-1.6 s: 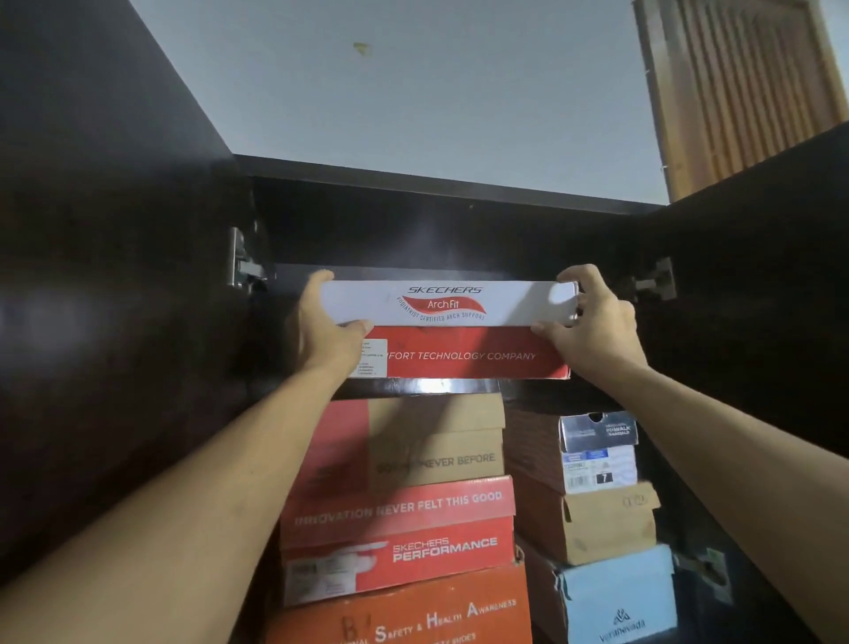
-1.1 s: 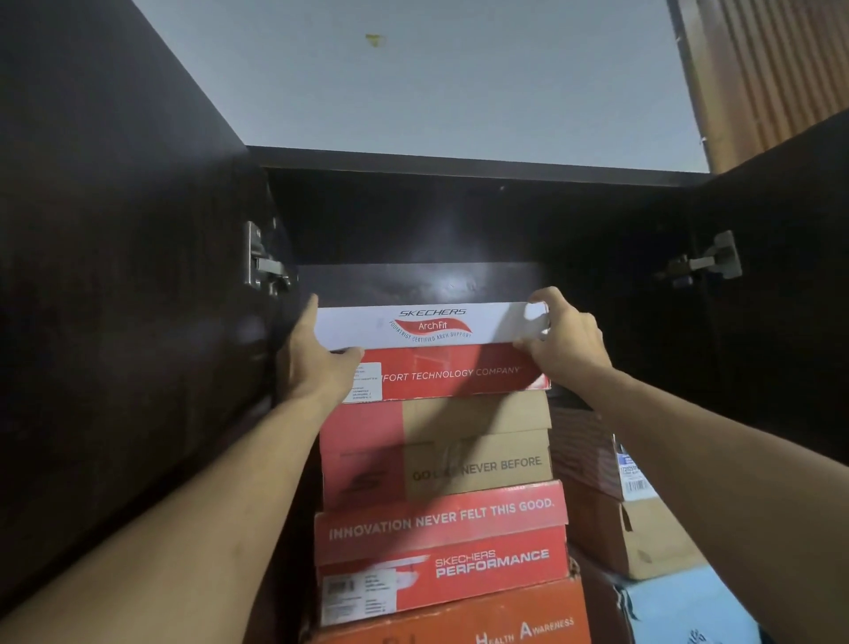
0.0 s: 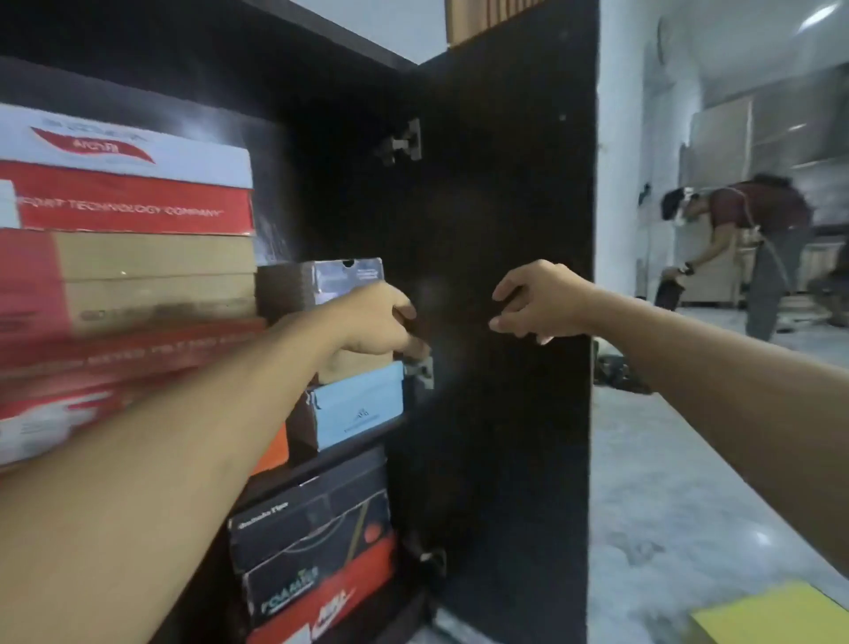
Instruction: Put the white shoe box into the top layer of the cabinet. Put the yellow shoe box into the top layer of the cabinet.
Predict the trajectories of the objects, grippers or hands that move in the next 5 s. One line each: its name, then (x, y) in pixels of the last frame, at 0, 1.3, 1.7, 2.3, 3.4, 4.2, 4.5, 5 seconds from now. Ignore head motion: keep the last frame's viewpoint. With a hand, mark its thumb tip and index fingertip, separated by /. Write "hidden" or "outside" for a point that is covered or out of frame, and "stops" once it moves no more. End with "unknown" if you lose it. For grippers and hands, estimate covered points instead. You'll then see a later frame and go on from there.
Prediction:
yellow shoe box: (776, 619) outside outside outside outside outside (697, 609) (435, 417)
left hand: (431, 348)/(416, 318) outside/(698, 643) outside/(658, 637) outside outside/(676, 603) (658, 592)/(643, 566) (531, 525)/(492, 475) (295, 384)/(269, 352)
right hand: (489, 327)/(495, 305) outside outside outside outside outside outside (551, 399)/(557, 359)

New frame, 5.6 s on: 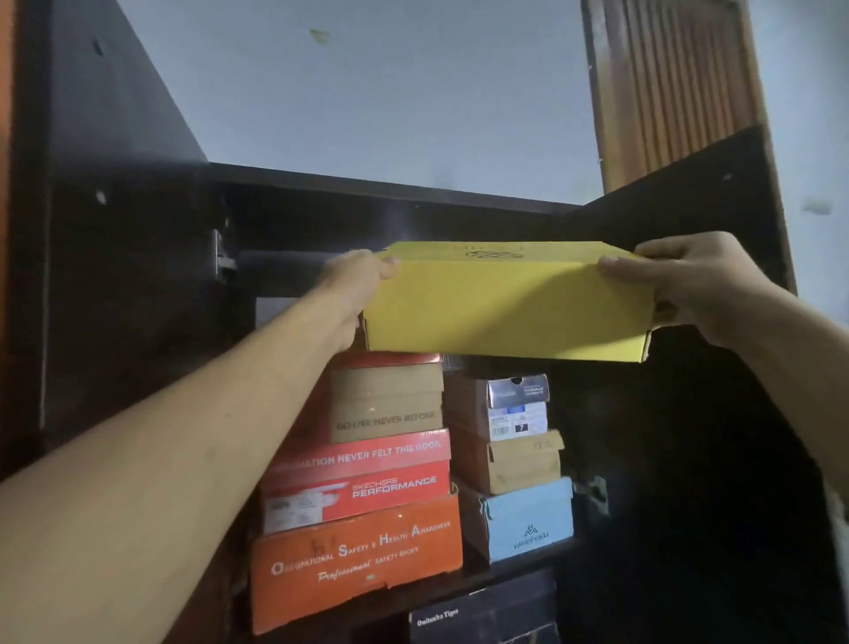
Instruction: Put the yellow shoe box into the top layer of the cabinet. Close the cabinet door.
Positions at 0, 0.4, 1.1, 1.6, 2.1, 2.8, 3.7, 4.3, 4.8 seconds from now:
yellow shoe box: (507, 301) (433, 256) (363, 264) (353, 269) (361, 267) stops
dark wooden cabinet door: (703, 425) (703, 425) (703, 425) (703, 425) (703, 425) (703, 425) (665, 593) (552, 554) (528, 553)
left hand: (396, 260)/(388, 256) (339, 232)/(325, 219) (295, 262)/(265, 273) (281, 292)/(265, 298) (327, 308)/(297, 290) (644, 578)/(613, 541) outside outside/(491, 600) (487, 637)/(467, 552)
right hand: (600, 257)/(627, 255) (504, 211)/(533, 210) (437, 260)/(450, 260) (431, 287)/(434, 287) (493, 321)/(498, 318) (805, 542)/(810, 531) (709, 583)/(701, 603) (530, 565)/(561, 526) (513, 585)/(533, 519)

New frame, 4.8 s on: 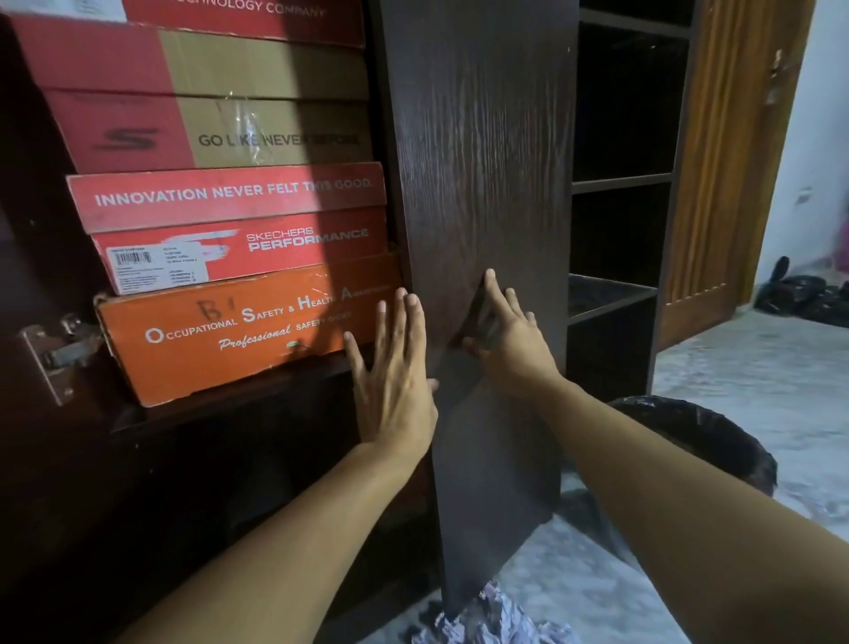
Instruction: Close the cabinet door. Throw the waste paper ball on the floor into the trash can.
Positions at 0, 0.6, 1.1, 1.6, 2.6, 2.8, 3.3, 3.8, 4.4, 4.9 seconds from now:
dark wooden cabinet door: (488, 266) (468, 261) (459, 197) stops
dark wooden cabinet door: (33, 425) (33, 425) (33, 425) (33, 425) (124, 255) (224, 275) (233, 263) (201, 236) (198, 282) (343, 518)
left hand: (435, 386)/(407, 295) (394, 368)/(377, 280) (400, 374)/(371, 307) outside outside (275, 284)/(181, 40) (315, 302)/(276, 166) (289, 350)/(277, 237) (365, 412)/(361, 315) (575, 508)/(559, 430)
right hand: (465, 338)/(493, 266) (451, 354)/(462, 280) (428, 343)/(436, 305) (229, 193)/(229, 151) (23, 441)/(109, 387) (345, 315)/(366, 305) (388, 261)/(395, 286) (350, 330)/(370, 246) (432, 400)/(435, 347) (659, 503)/(666, 483)

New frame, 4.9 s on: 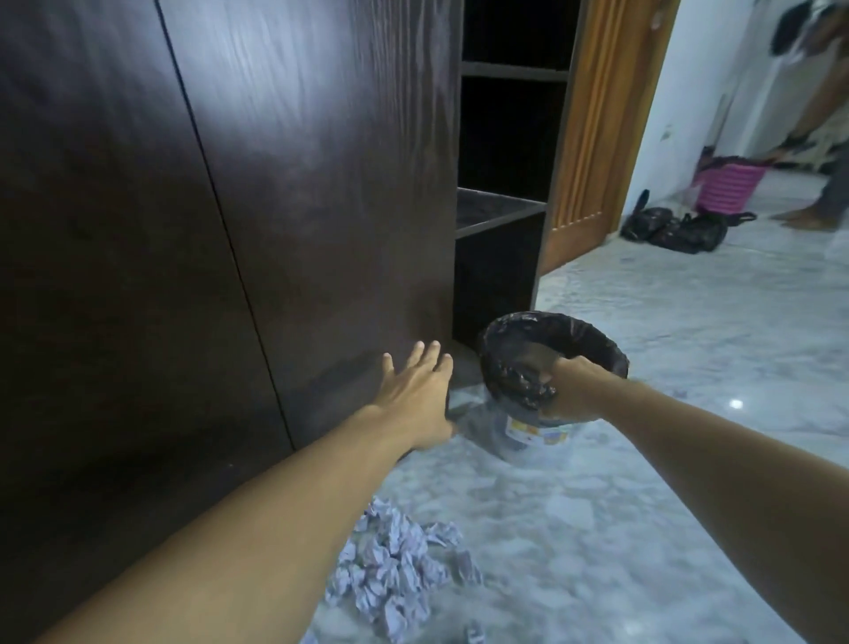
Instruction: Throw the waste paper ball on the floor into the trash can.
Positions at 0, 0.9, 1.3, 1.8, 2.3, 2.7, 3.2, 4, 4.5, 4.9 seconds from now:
trash can with black liner: (544, 378) (531, 406) (514, 427) stops
handful of crumpled paper balls: hidden hidden hidden (341, 614) (341, 614) (350, 592) (342, 608) (351, 558) (453, 381) (492, 441)
handful of crumpled paper balls: hidden hidden hidden (432, 560) (432, 560) (430, 570) (439, 582) (441, 543) (527, 380) (515, 437)
left hand: (457, 422)/(445, 346) (469, 441)/(482, 386) (444, 476)/(457, 413) (361, 621)/(306, 568) outside/(339, 575) (385, 620)/(366, 576) (375, 642)/(344, 582) (346, 593)/(354, 538) (454, 400)/(446, 364) (502, 397)/(472, 354)
right hand: (535, 407)/(542, 388) (550, 456)/(534, 430) (501, 473)/(485, 444) outside/(461, 549) (403, 638)/(434, 540) (404, 618)/(406, 572) (426, 604)/(429, 577) (422, 559)/(421, 534) (510, 383)/(521, 369) (536, 374)/(543, 372)

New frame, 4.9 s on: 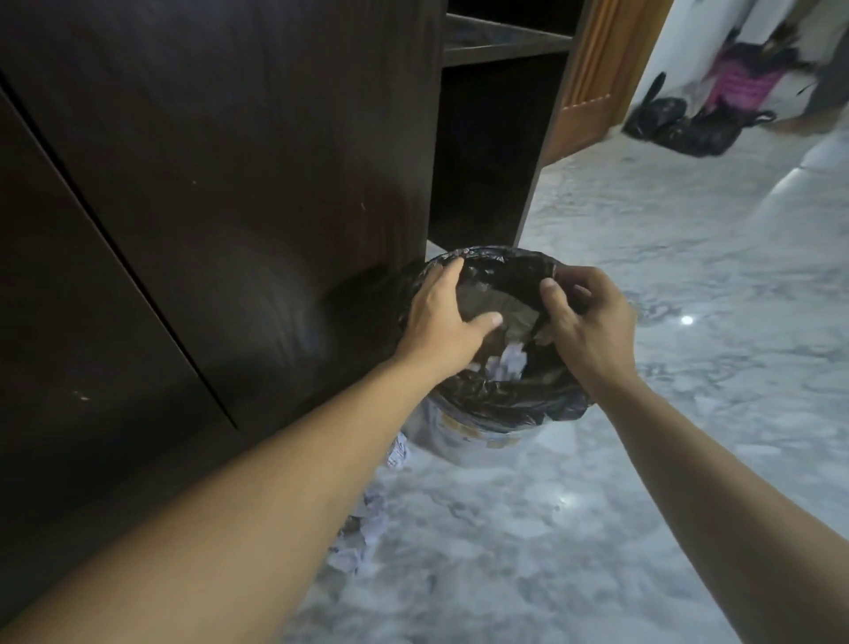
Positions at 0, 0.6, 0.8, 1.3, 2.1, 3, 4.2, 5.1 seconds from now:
handful of crumpled paper balls: (285, 478) (285, 478) (285, 478) (295, 488) (276, 531) (279, 538) (295, 538) (345, 383)
handful of crumpled paper balls: (352, 547) (352, 547) (352, 547) (352, 547) (349, 544) (347, 544) (387, 540) (399, 389)
left hand: (495, 309)/(457, 248) (303, 502)/(256, 480) (305, 526)/(242, 494) (353, 515)/(317, 447) (296, 540)/(286, 519) (298, 556)/(298, 524) (296, 557)/(306, 546) (345, 395)/(349, 374)
right hand: (547, 279)/(554, 277) (386, 467)/(390, 443) (372, 514)/(391, 459) (355, 527)/(364, 427) (341, 562)/(347, 494) (322, 573)/(339, 514) (345, 606)/(366, 507) (386, 401)/(405, 400)

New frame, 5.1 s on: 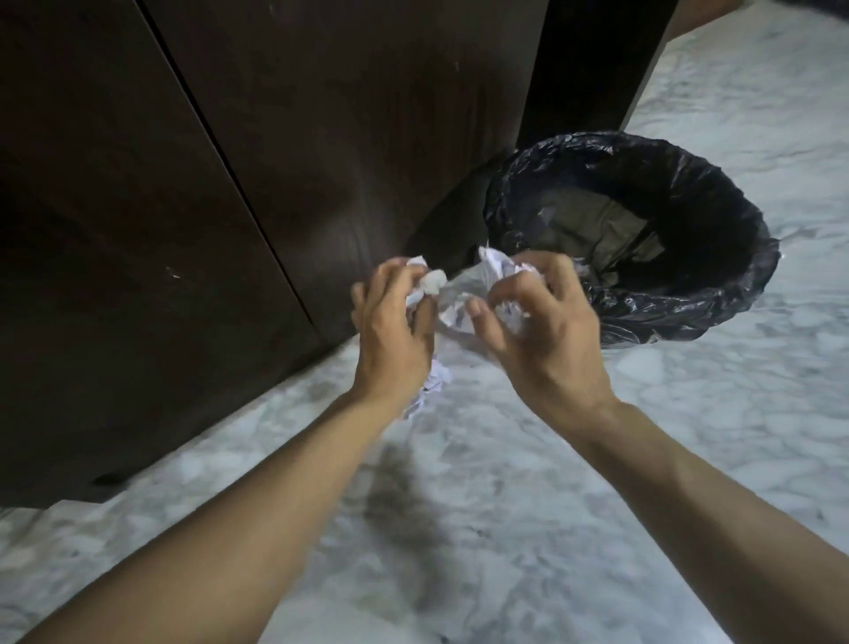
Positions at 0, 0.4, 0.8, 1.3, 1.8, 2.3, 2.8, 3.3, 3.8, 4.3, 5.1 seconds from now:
trash can with black liner: (624, 246) (624, 246) (624, 246) (624, 246) (624, 246) (624, 246) (624, 246) (624, 246) (624, 246) (624, 246) (632, 219)
handful of crumpled paper balls: (423, 284) (605, 167) (586, 272) hidden hidden hidden hidden hidden hidden hidden hidden
handful of crumpled paper balls: (488, 289) (680, 191) (601, 272) hidden hidden hidden hidden hidden hidden hidden hidden
handful of crumpled paper balls: (418, 401) (418, 401) (418, 401) (418, 401) (404, 374) (379, 374) (374, 384) (390, 342) (593, 177) (594, 266) (594, 266)
handful of crumpled paper balls: (436, 374) (436, 374) (436, 374) (436, 374) (422, 353) (419, 359) (429, 355) (449, 331) (723, 156) (620, 270) (620, 270)
left hand: (424, 296)/(428, 274) (619, 171)/(613, 141) (562, 152)/(551, 130) (418, 383)/(405, 343) (424, 399)/(401, 312) (370, 387)/(389, 363) (376, 402)/(387, 373) (388, 350)/(402, 333) (609, 195)/(613, 149) (599, 264)/(536, 194) (612, 214)/(531, 160)
right hand: (476, 300)/(495, 302) (679, 159)/(658, 191) (668, 186)/(661, 188) (461, 350)/(451, 325) (428, 376)/(424, 328) (427, 387)/(420, 353) (415, 382)/(400, 344) (435, 349)/(425, 318) (690, 156)/(705, 102) (661, 285)/(706, 238) (646, 235)/(693, 242)

